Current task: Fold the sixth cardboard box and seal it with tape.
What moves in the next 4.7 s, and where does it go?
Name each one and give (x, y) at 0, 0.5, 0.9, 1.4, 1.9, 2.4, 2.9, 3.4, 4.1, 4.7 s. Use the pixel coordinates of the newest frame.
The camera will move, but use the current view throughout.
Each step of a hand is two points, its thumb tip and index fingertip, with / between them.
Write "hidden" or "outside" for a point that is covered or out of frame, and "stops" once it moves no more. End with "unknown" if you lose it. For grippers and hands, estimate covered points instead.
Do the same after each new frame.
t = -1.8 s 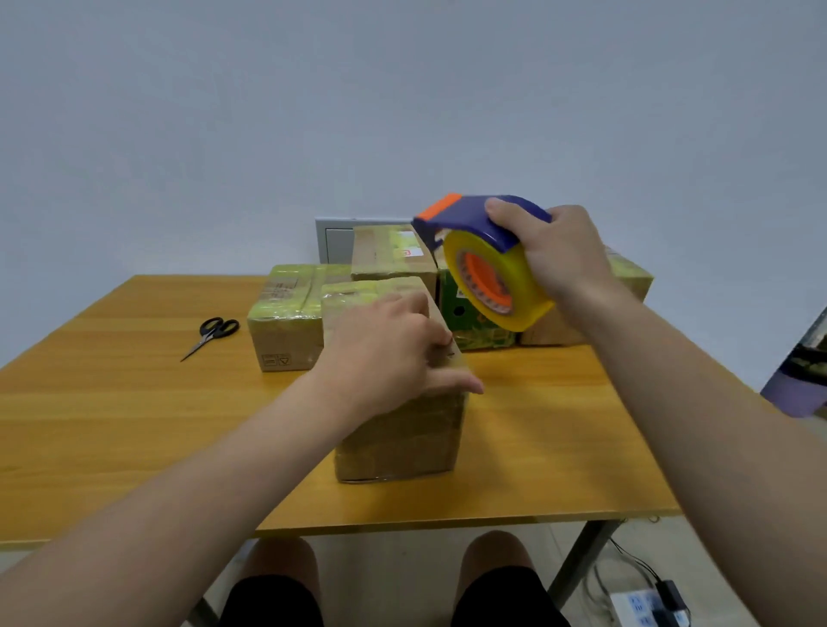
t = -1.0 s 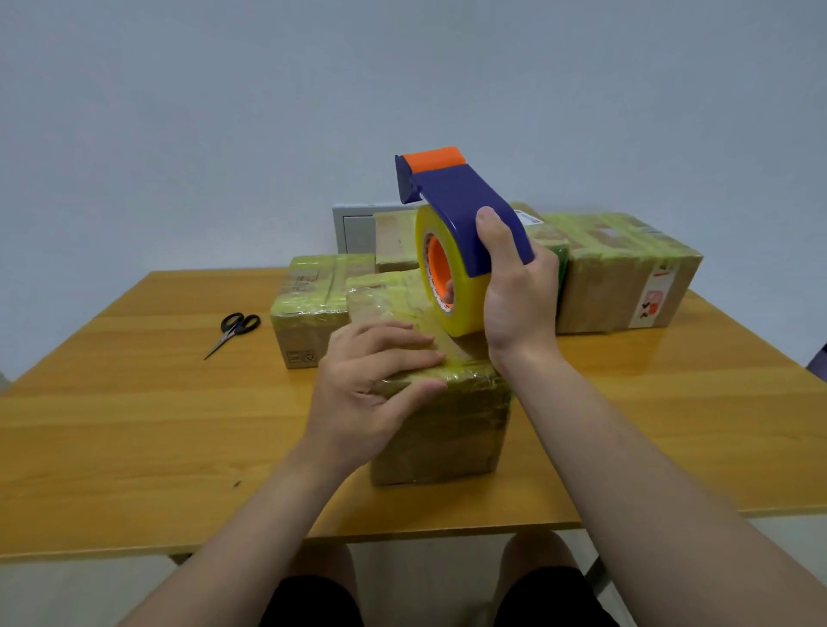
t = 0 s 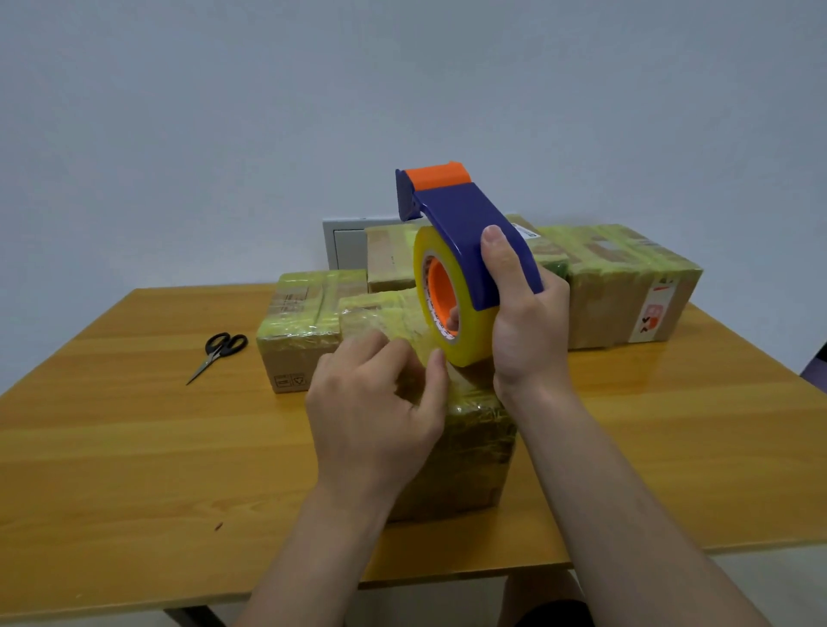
blue and orange tape dispenser with yellow tape: (461, 265) (458, 266) (463, 265) (500, 251) (509, 241) (510, 228) (514, 243) (511, 270) (552, 302) (570, 322)
tall brown cardboard box with yellow tape: (437, 407) (434, 404) (434, 409) (432, 411) (416, 434) (454, 439) (422, 400) (446, 418) (442, 436) (442, 436)
left hand: (440, 346)/(419, 384) (364, 368)/(406, 384) (380, 367)/(412, 390) (486, 416)/(497, 388) (495, 446)/(472, 404) (405, 371)/(403, 400) (567, 458)/(471, 379) (410, 443)/(413, 377) (372, 260)/(417, 263) (401, 327)/(398, 298)
right hand: (485, 230)/(461, 249) (484, 235)/(458, 255) (485, 236)/(464, 250) (536, 222)/(508, 231) (560, 205)/(528, 209) (568, 188)/(536, 192) (564, 205)/(530, 214) (553, 194)/(523, 237) (629, 203)/(525, 247) (662, 217)/(552, 267)

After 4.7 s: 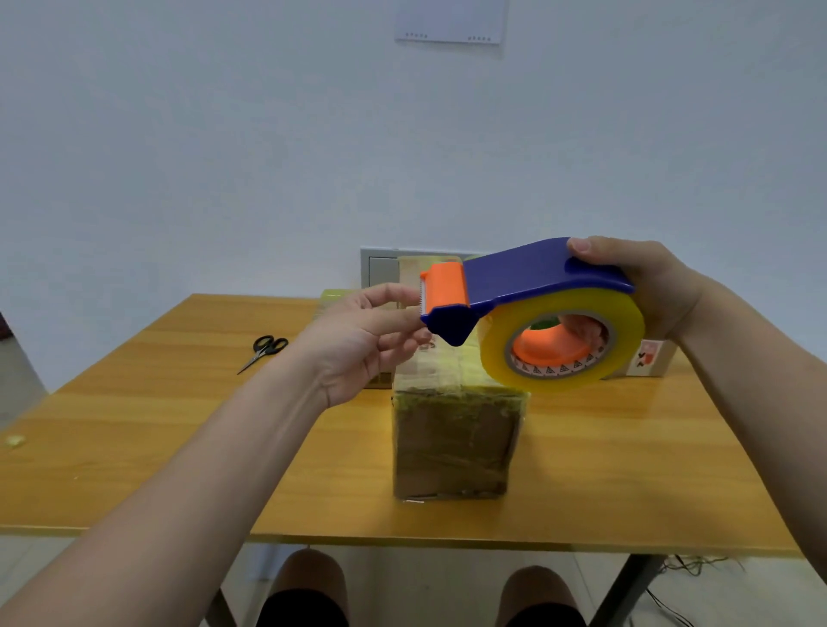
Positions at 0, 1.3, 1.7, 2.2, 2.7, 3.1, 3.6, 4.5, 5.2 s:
blue and orange tape dispenser with yellow tape: (545, 317) (565, 347) (552, 343) (557, 345) (597, 362) (633, 351) (641, 354) (621, 377) (498, 275)
left hand: (433, 322)/(431, 303) (408, 362)/(420, 349) (397, 362)/(406, 323) (480, 300)/(494, 304) (517, 352)/(523, 352) (541, 351)/(532, 365) (537, 357)/(529, 365) (552, 388)/(533, 360) (536, 399)/(505, 372)
right hand: (593, 254)/(538, 284) (511, 301)/(535, 331) (492, 292)/(507, 328) (495, 300)/(514, 333) (569, 321)/(574, 342) (584, 311)/(603, 331) (605, 303)/(612, 334) (528, 349)/(588, 354) (508, 231)/(522, 287)

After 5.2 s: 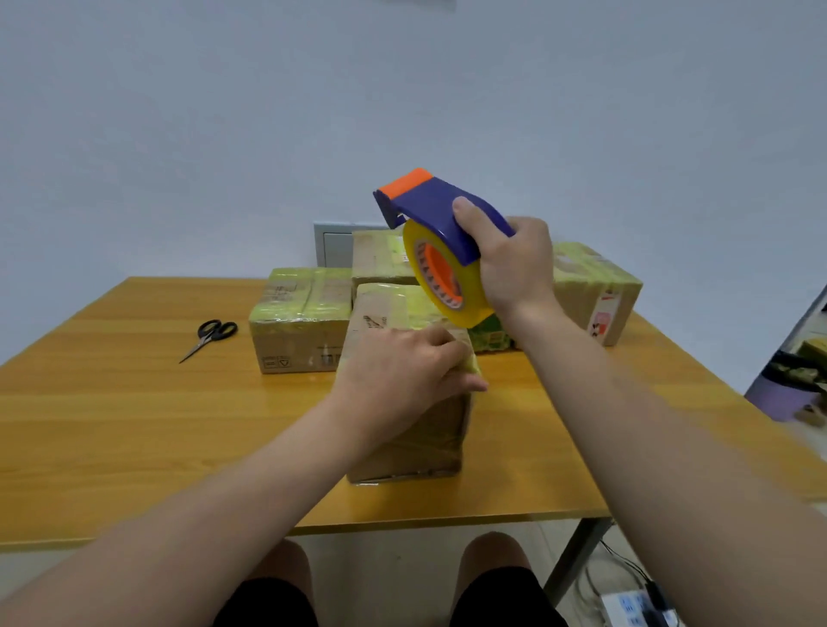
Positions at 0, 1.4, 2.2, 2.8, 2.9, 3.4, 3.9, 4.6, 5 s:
blue and orange tape dispenser with yellow tape: (446, 248) (440, 264) (439, 262) (432, 261) (432, 262) (441, 255) (520, 306) (559, 402) (559, 402)
tall brown cardboard box with yellow tape: (408, 385) (406, 373) (408, 374) (410, 378) (411, 379) (416, 380) (407, 375) (403, 377) (204, 403)
left hand: (486, 377)/(457, 350) (356, 360)/(380, 342) (397, 373)/(412, 354) (430, 379)/(433, 353) (443, 374)/(449, 356) (473, 375)/(461, 366) (493, 363)/(481, 361) (428, 382)/(378, 325) (234, 424)/(183, 353)
right hand: (454, 200)/(471, 261) (443, 230)/(429, 254) (444, 228)/(430, 255) (446, 232)/(430, 255) (446, 230)/(430, 256) (474, 227)/(451, 246) (512, 300)/(544, 336) (463, 352)/(471, 346) (234, 367)/(265, 388)

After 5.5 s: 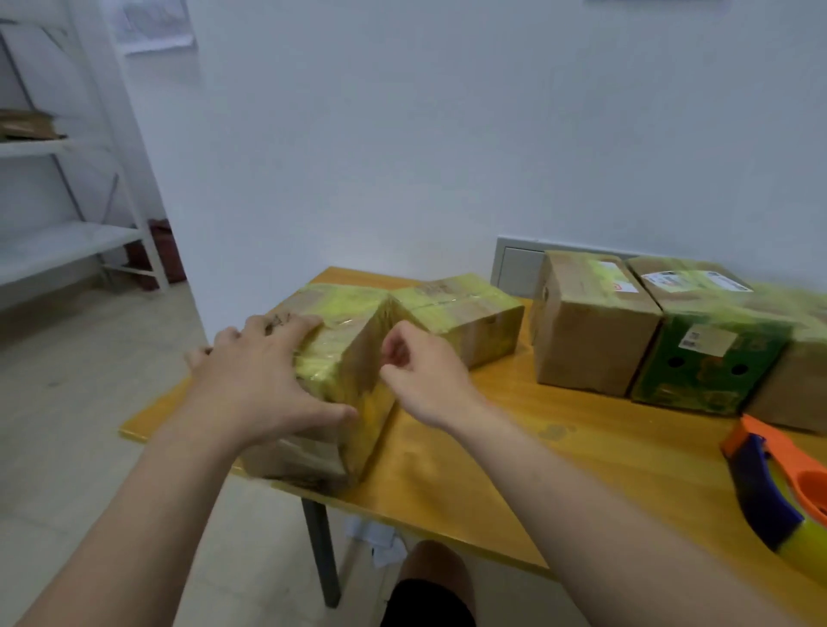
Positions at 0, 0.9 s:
tall brown cardboard box with yellow tape: (329, 381) (400, 320)
low brown cardboard box with yellow tape: (463, 319) (491, 330)
left hand: (368, 406)/(323, 310) (415, 347)/(403, 271)
right hand: (384, 366)/(383, 352) (531, 362)/(501, 336)

